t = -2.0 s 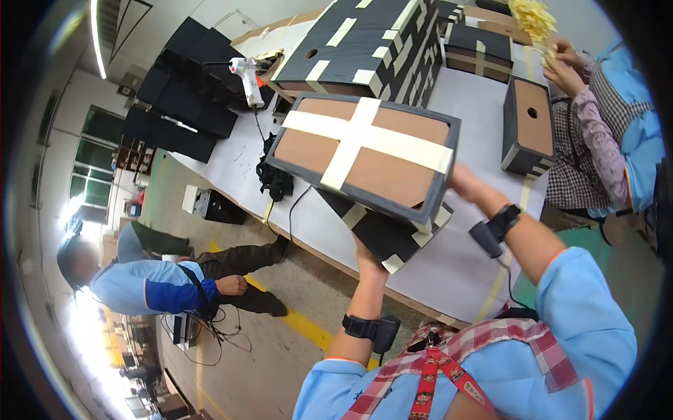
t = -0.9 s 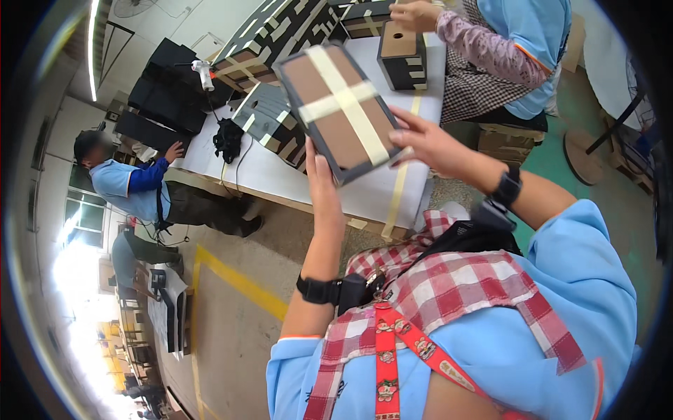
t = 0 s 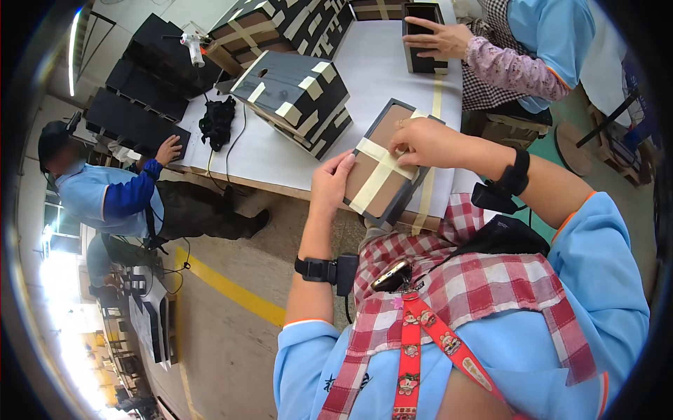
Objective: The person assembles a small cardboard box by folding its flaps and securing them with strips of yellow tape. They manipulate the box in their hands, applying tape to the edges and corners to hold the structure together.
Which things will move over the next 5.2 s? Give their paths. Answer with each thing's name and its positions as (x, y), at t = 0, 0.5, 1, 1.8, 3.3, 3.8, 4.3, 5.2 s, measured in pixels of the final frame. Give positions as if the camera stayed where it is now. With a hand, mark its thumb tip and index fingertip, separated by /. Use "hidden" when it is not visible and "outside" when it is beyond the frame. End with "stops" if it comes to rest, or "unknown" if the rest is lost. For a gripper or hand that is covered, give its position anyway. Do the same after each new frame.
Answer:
black wooden box: (391, 166) (396, 166) (392, 167) (398, 164) (413, 165) (410, 171) (412, 177) (415, 170)
brown panel with hole: (385, 162) (387, 164) (384, 168) (393, 160) (403, 160) (400, 178) (402, 181) (408, 166)
wad of yellow masking tape: (381, 173) (373, 181) (371, 187) (507, 167) (382, 105) (371, 122) (371, 122) (391, 100)
left hand: (351, 156)/(353, 153) (360, 156)/(358, 146) (359, 147)/(355, 154) (360, 144)/(352, 149) (395, 166)/(395, 151) (414, 168)/(391, 164) (398, 159)/(384, 163) (353, 153)/(345, 146)
right hand: (403, 160)/(397, 152) (394, 166)/(398, 156) (389, 170)/(396, 156) (517, 173)/(523, 171) (403, 100)/(393, 103) (386, 119)/(381, 121) (387, 113)/(382, 118) (402, 83)/(398, 105)

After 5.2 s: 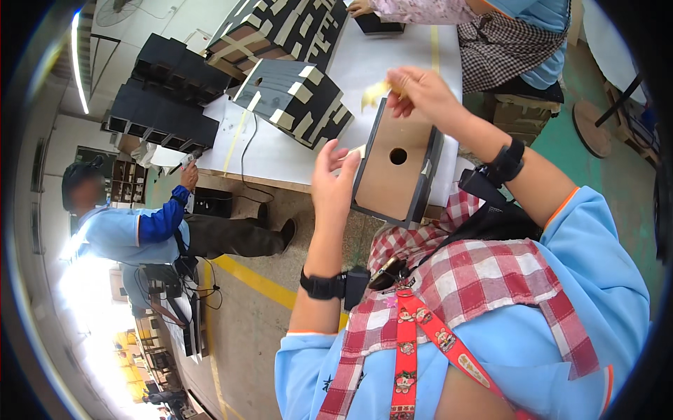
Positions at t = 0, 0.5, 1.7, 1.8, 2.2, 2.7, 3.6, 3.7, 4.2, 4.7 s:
black wooden box: (400, 163) (398, 160) (426, 147) (426, 147) (426, 147) (413, 148) (405, 152) (406, 151) (404, 153) (410, 152)
brown panel with hole: (394, 160) (395, 161) (411, 143) (411, 143) (411, 143) (411, 143) (411, 143) (411, 143) (391, 142) (397, 139)
wad of yellow masking tape: (376, 94) (399, 151) (433, 174) (424, 175) (445, 153) (432, 175) (435, 243) (449, 183) (438, 114) (416, 105)
left hand: (346, 149)/(340, 143) (336, 184)/(335, 184) (412, 168)/(410, 158) (408, 165)/(403, 154) (412, 171)/(385, 137) (415, 185)/(392, 143) (413, 190)/(389, 143) (416, 185)/(391, 143) (417, 159)/(388, 133) (427, 163)/(407, 129)
right hand: (385, 76)/(385, 98) (380, 125)/(379, 125) (431, 157)/(422, 154) (428, 176)/(418, 154) (443, 146)/(440, 144) (429, 173)/(428, 168) (443, 227)/(445, 222) (456, 184)/(459, 181) (428, 105)/(439, 106) (405, 99)/(412, 99)

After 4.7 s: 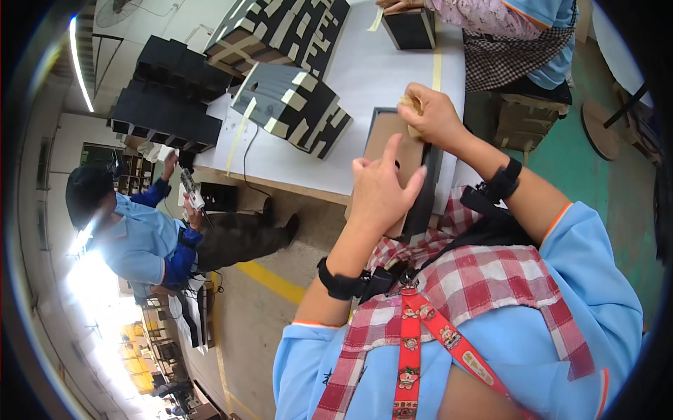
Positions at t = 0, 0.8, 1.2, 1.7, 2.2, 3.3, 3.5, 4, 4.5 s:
black wooden box: (402, 168) (391, 182) (397, 176) (421, 165) (387, 171) (390, 177) (384, 172) (404, 173) (418, 174)
brown panel with hole: (387, 157) (350, 157) (351, 170) stops
brown panel with hole: hidden hidden hidden (460, 169) (386, 171) (383, 182) (376, 171) (402, 172) (413, 174)
wad of yellow masking tape: (412, 113) (400, 145) (415, 153) (488, 134) (455, 135) (415, 158) (449, 154) (463, 154) hidden
left hand: (422, 176)/(402, 140) (351, 170)/(349, 160) (425, 212)/(410, 189) (373, 189)/(386, 178) (352, 183)/(364, 178) (383, 159)/(381, 145) (346, 165)/(331, 153) (379, 169)/(369, 146) (386, 159)/(382, 146)
right hand: (400, 107)/(408, 106) (389, 143)/(384, 122) (387, 124)/(400, 136) (480, 100)/(481, 112) (438, 108)/(443, 122) (396, 162)/(410, 162) (436, 154)/(447, 161) (444, 160)/(445, 154) (421, 174)/(425, 164)

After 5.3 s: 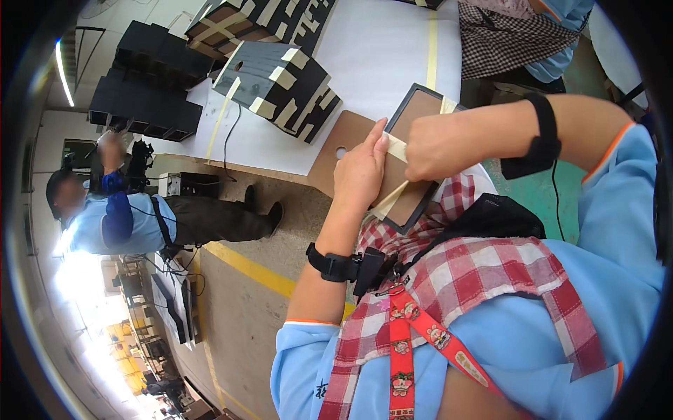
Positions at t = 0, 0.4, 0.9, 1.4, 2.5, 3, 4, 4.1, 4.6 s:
black wooden box: (412, 160) (419, 160) (441, 170) (424, 169) (412, 164) (432, 158) (417, 164) (418, 165) (409, 163)
brown panel with hole: (410, 160) (411, 155) (431, 161) (419, 162) (406, 157) (428, 146) (411, 160) stops
wad of yellow masking tape: hidden (497, 129) (455, 127) (451, 134) (430, 115) (413, 178) (424, 133) (422, 135) (430, 138)
left hand: (382, 139)/(381, 123) (379, 137)/(373, 120) (419, 136)/(420, 126) (414, 152)/(415, 140) (442, 170)/(436, 159) (386, 144)/(387, 133) (394, 139)/(400, 126) (397, 135)/(406, 122) (379, 161)/(379, 146)
right hand: (431, 171)/(430, 162) (492, 118)/(497, 135) (447, 104)/(438, 105) (426, 85)/(424, 92) (406, 110)/(408, 116) (394, 148)/(393, 146) (412, 103)/(412, 111) stops

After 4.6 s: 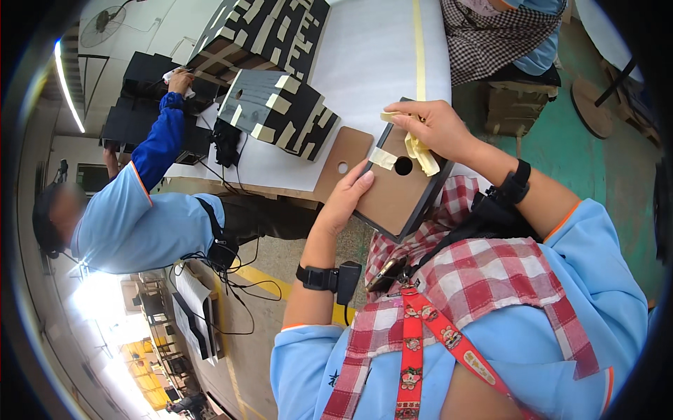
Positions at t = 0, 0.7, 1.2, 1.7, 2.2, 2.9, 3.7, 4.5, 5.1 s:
black wooden box: (402, 173) (430, 180) (432, 177) (405, 168) (382, 167) (384, 179) (399, 177) (378, 178) (388, 186)
brown panel with hole: (400, 170) (427, 184) (440, 176) (404, 165) (380, 164) (319, 181) (315, 190) (341, 163) (341, 163)
wad of yellow masking tape: (417, 147) (407, 169) (464, 104) (427, 75) (400, 95) (385, 172) (410, 174) (389, 173) (376, 152)
left hand: (373, 174)/(374, 160) (401, 193)/(395, 174) (378, 192)/(388, 187) (355, 185)/(381, 178) (409, 167)/(394, 144) (299, 185)/(303, 163) (292, 190)/(297, 195) (337, 163)/(339, 167) (347, 166)/(353, 156)
right hand: (395, 119)/(395, 121) (401, 172)/(405, 153) (452, 90)/(453, 92) (413, 69)/(411, 74) (389, 74)/(391, 77) (375, 160)/(383, 156) (399, 159)/(408, 160) (377, 158)/(383, 155) (379, 148)/(381, 137)

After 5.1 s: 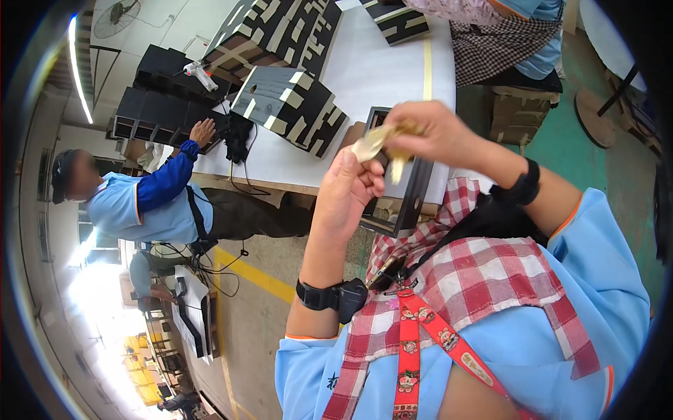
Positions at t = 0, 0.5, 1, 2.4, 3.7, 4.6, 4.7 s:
black wooden box: (397, 178) (386, 168) (412, 186) (393, 187) (271, 162) stops
wad of yellow masking tape: (387, 145) (444, 133) (471, 122) (466, 145) (398, 122) (424, 223) (425, 224)
black wooden box: (282, 104) (282, 104) (282, 104) (282, 104) (281, 107) (384, 158) (386, 160)
left hand: (359, 156)/(364, 149) (412, 202)/(399, 192) (381, 195)/(386, 192) (371, 201)/(364, 182) (263, 115)/(268, 114) (341, 159)/(339, 142) (339, 160)/(337, 143)
right hand: (390, 141)/(392, 132) (447, 128)/(432, 114) (459, 122)/(469, 123) (451, 147)/(443, 142) (389, 116)/(378, 110) (416, 205)/(419, 207) (413, 208)/(415, 210)

